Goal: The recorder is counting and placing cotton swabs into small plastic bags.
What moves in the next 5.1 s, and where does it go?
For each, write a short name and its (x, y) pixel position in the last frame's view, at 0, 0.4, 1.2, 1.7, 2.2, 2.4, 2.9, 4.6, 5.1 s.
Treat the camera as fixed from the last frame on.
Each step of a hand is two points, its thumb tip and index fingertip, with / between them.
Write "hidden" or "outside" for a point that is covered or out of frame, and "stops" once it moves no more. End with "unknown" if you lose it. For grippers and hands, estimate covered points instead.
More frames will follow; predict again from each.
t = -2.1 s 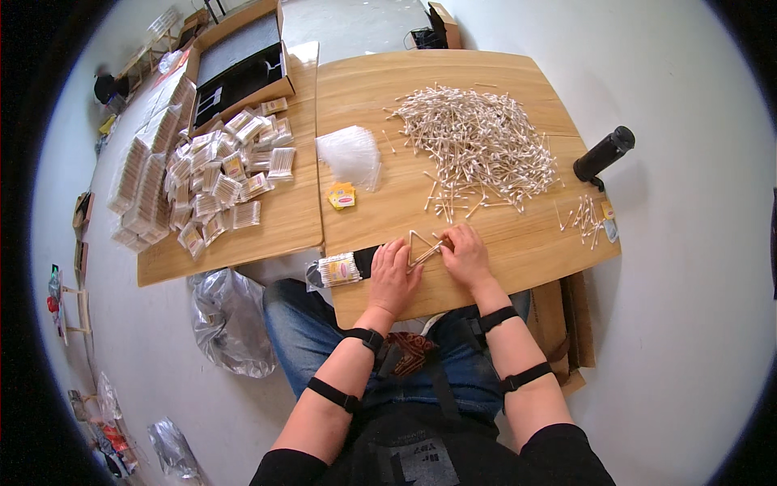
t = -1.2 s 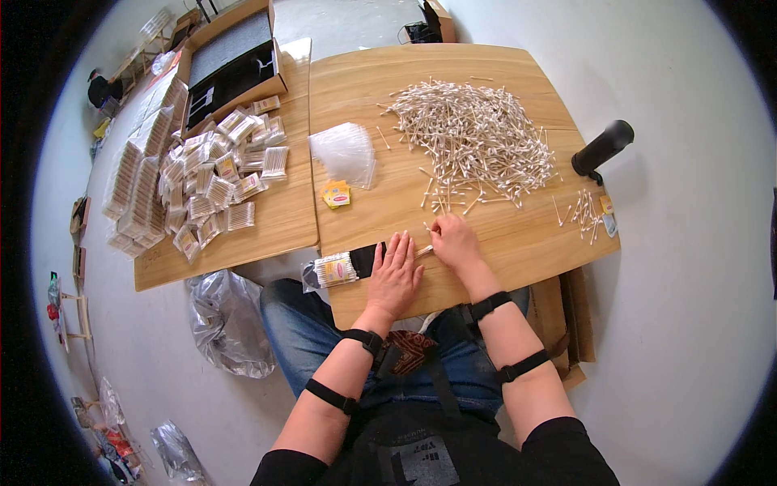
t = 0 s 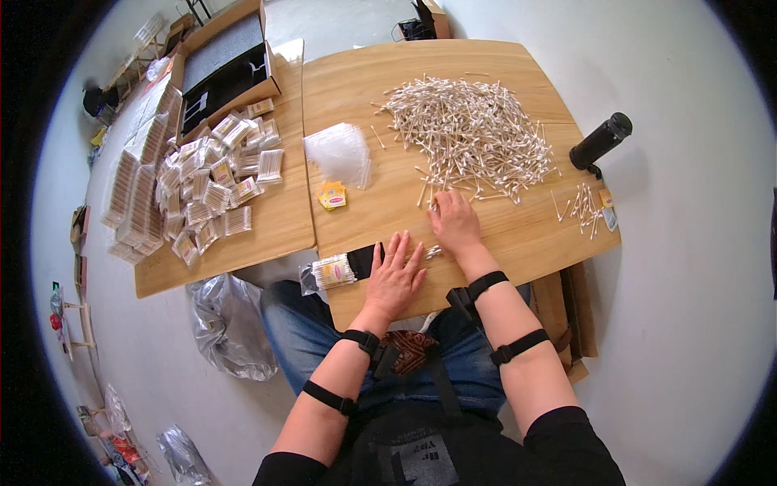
left hand: (423, 270)/(418, 243) (425, 272)/(419, 242) (418, 266)/(415, 245) (422, 271)/(425, 249) (422, 271)/(420, 248) (423, 271)/(421, 248) (422, 271)/(420, 249) (399, 262)/(405, 245) (418, 277)/(407, 246)
right hand: (432, 211)/(436, 199) (452, 230)/(451, 224) (435, 237)/(437, 235) (415, 208)/(425, 199) (436, 234)/(440, 232) (437, 232)/(440, 231) (437, 237)/(440, 234) (439, 245)/(437, 243) (421, 277)/(431, 241)

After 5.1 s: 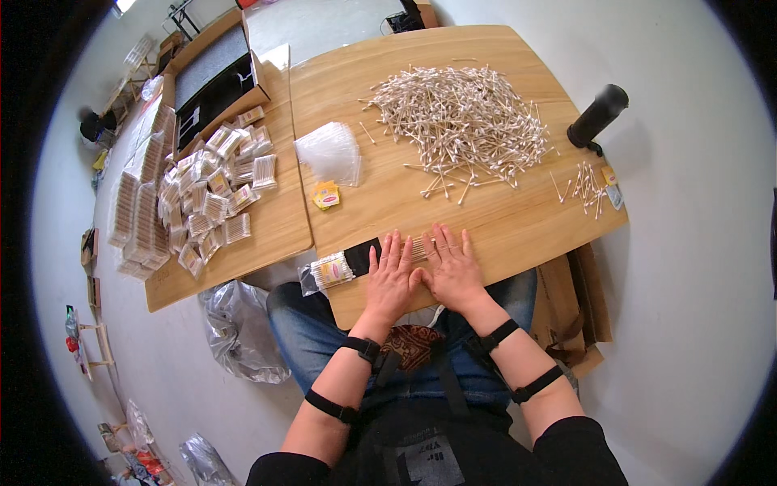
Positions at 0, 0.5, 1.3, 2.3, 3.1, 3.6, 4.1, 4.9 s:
right hand: (423, 270)/(430, 232) (416, 271)/(413, 236) (424, 235)/(421, 221) (417, 207)/(413, 201) (419, 248)/(430, 206) (424, 257)/(427, 221) (413, 261)/(410, 225) (435, 251)/(431, 254)

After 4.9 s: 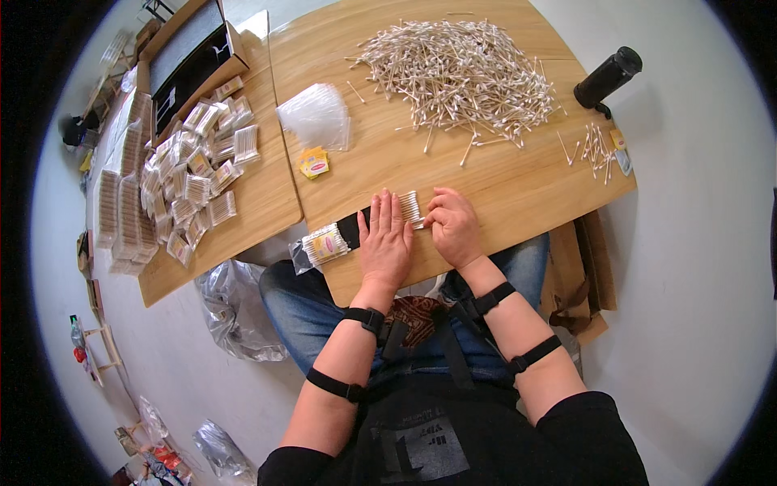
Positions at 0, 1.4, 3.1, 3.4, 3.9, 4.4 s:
right hand: (434, 217)/(430, 220) (434, 216)/(425, 211) (426, 209)/(421, 200) (426, 196)/(418, 190) (432, 227)/(431, 195) (419, 225)/(413, 194)

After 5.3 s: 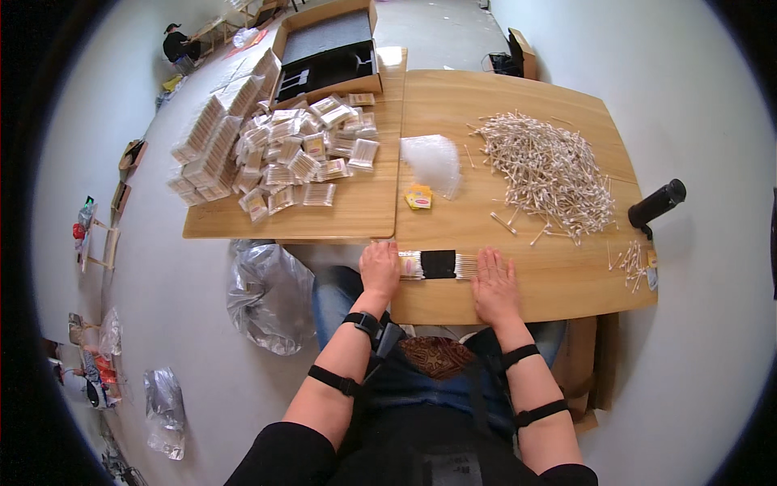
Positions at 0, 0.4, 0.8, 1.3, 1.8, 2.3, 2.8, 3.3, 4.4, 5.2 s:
small clear plastic bag of swabs with yellow label: (404, 264) (405, 265) (410, 265) (406, 266) (415, 268) (412, 269) (411, 268) (354, 268) (470, 304) (458, 328)
bunch of wooden cotton swabs: (464, 265) (443, 266) (426, 263) (435, 265) (435, 266) hidden hidden hidden hidden hidden
left hand: (393, 245)/(389, 249) (391, 248)/(391, 248) (395, 248)/(392, 248) (391, 269)/(389, 245) (401, 272)/(402, 243) (405, 274)/(405, 243) (404, 268)/(408, 241) (352, 274)/(350, 247) (468, 311)/(475, 289) (466, 337)/(480, 328)
right hand: (475, 279)/(484, 251) (453, 278)/(459, 249) (429, 276)/(433, 248) (449, 282)/(460, 246) (431, 286)/(448, 248) (409, 294)/(426, 254) (406, 293)/(425, 253) (360, 297)/(361, 252) (465, 319)/(472, 295) (464, 326)/(462, 326)

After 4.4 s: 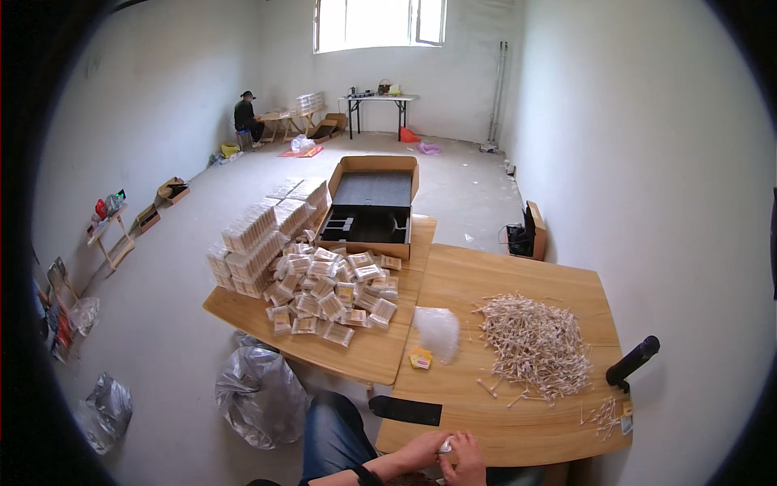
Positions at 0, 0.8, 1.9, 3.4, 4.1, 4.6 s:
small clear plastic bag of swabs with yellow label: (447, 446) (433, 462) (435, 463) (441, 451) stops
left hand: (444, 453)/(453, 436) (439, 471)/(452, 466) (433, 476)/(442, 477) (438, 440)/(438, 440) stops
right hand: (440, 456)/(449, 439) (438, 460)/(437, 460) (447, 464)/(452, 461) (456, 449)/(459, 450) stops

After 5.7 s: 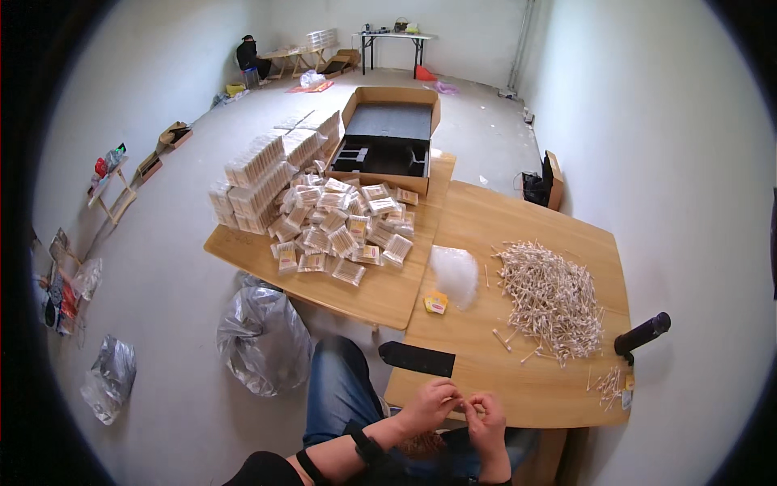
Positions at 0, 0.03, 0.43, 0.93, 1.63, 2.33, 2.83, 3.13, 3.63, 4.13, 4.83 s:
small clear plastic bag of swabs with yellow label: (459, 409) (459, 410) (464, 406) (464, 406) (451, 388) (457, 393) (455, 399) (467, 412) (473, 428) (454, 430) hidden
left hand: (460, 402)/(456, 399) (460, 401)/(456, 398) (459, 398)/(455, 394) (461, 403)/(454, 399) (454, 383)/(455, 382) (449, 384)/(458, 385) (454, 390)/(460, 388) (467, 408)/(474, 400) (469, 426)/(473, 418) (446, 429)/(435, 422) (390, 326)/(389, 323)
right hand: (465, 406)/(470, 405) (467, 406)/(471, 405) (472, 406)/(481, 406) (471, 406)/(478, 405) (457, 386)/(459, 387) (464, 387)/(466, 390) (462, 398)/(464, 396) (472, 406)/(476, 407) (473, 424)/(483, 424) (463, 431)/(475, 432) (490, 402)/(493, 405)

